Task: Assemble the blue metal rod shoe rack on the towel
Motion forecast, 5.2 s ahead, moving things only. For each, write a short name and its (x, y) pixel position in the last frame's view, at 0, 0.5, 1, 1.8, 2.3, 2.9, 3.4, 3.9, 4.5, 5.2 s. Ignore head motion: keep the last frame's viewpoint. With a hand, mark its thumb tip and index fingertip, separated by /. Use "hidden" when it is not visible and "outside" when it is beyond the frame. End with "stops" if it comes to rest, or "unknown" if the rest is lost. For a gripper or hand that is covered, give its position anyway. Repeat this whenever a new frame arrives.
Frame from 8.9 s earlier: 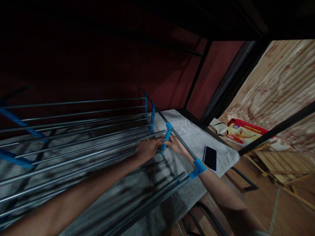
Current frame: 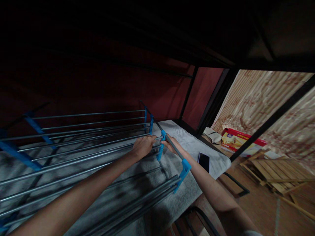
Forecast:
blue and metal rod shoe rack: (98, 161) (101, 159) (103, 157) (103, 157) (101, 162) (104, 157) (106, 154) (107, 152) (109, 151) (113, 149)
loose metal rod: (116, 182) (116, 182) (116, 182) (116, 182) (116, 182) (103, 188) (103, 182) (103, 180) stops
left hand: (155, 141)/(157, 141) (156, 141)/(158, 141) (156, 140)/(158, 140) (156, 139)/(157, 144) (157, 140)/(159, 140) (132, 182)/(140, 178) (137, 176)/(145, 170) unknown
right hand: (162, 142)/(163, 141) (162, 142)/(164, 142) (162, 142)/(163, 141) (162, 142)/(163, 141) (161, 142)/(163, 141) (163, 164)/(159, 157) (161, 163)/(160, 160) (157, 162)/(158, 156) (158, 164)/(157, 158) (156, 161)/(157, 159)

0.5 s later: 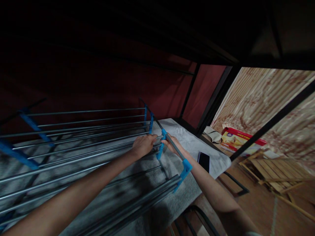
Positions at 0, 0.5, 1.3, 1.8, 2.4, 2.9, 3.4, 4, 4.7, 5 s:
blue and metal rod shoe rack: (98, 159) (101, 157) (101, 157) (99, 162) (102, 157) (104, 153) (105, 151) (107, 150) (112, 148) (112, 149)
loose metal rod: (116, 180) (116, 180) (116, 180) (116, 180) (101, 187) (101, 181) (101, 180) (102, 178) (103, 178) (104, 178)
left hand: (156, 140)/(158, 140) (156, 139)/(158, 139) (156, 138)/(157, 143) (157, 140)/(159, 139) (132, 181)/(139, 178) (136, 175)/(144, 169) unknown
right hand: (162, 141)/(164, 141) (162, 141)/(163, 140) (162, 142)/(163, 140) (161, 141)/(163, 140) (162, 163)/(159, 156) (161, 162)/(159, 159) (157, 161)/(157, 155) (158, 163)/(157, 157) (156, 160)/(156, 158) (155, 159)/(158, 158)

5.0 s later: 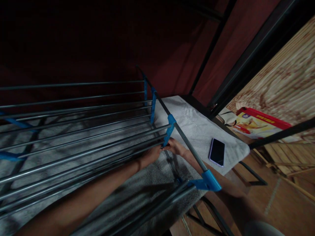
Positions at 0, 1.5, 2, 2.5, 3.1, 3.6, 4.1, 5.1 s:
blue and metal rod shoe rack: (94, 146) (69, 170) (63, 166) (37, 176) (27, 200) (14, 213) (32, 196) (38, 197)
right hand: (159, 150)/(163, 147) (163, 151)/(162, 146) (163, 150)/(162, 147) (187, 156)/(183, 150) (211, 196)/(201, 174) (211, 195)/(205, 167) (207, 192)/(204, 166) (208, 193)/(203, 166)

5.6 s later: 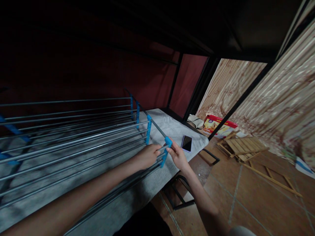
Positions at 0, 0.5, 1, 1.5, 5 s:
blue and metal rod shoe rack: (86, 143) (84, 142) (78, 147) (76, 160) (57, 162)
left hand: (160, 153)/(162, 158) (159, 156)/(160, 157) (160, 152)/(163, 154) (125, 230)/(139, 217) outside
right hand: (167, 149)/(165, 139) (167, 149)/(165, 139) (167, 149)/(165, 138) (174, 167)/(174, 159) outside

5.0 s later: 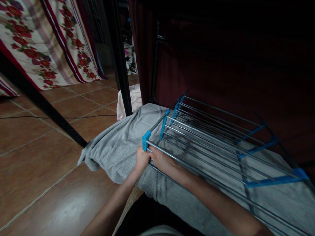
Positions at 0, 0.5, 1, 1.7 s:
blue and metal rod shoe rack: (209, 144) (209, 145) (211, 144) (216, 149)
left hand: (150, 149)/(150, 150) (152, 149)/(154, 148) (150, 154)/(151, 155) (143, 160)/(146, 152)
right hand: (150, 153)/(146, 148) (150, 155)/(146, 150) (149, 154)/(146, 155) (167, 165)/(164, 163)

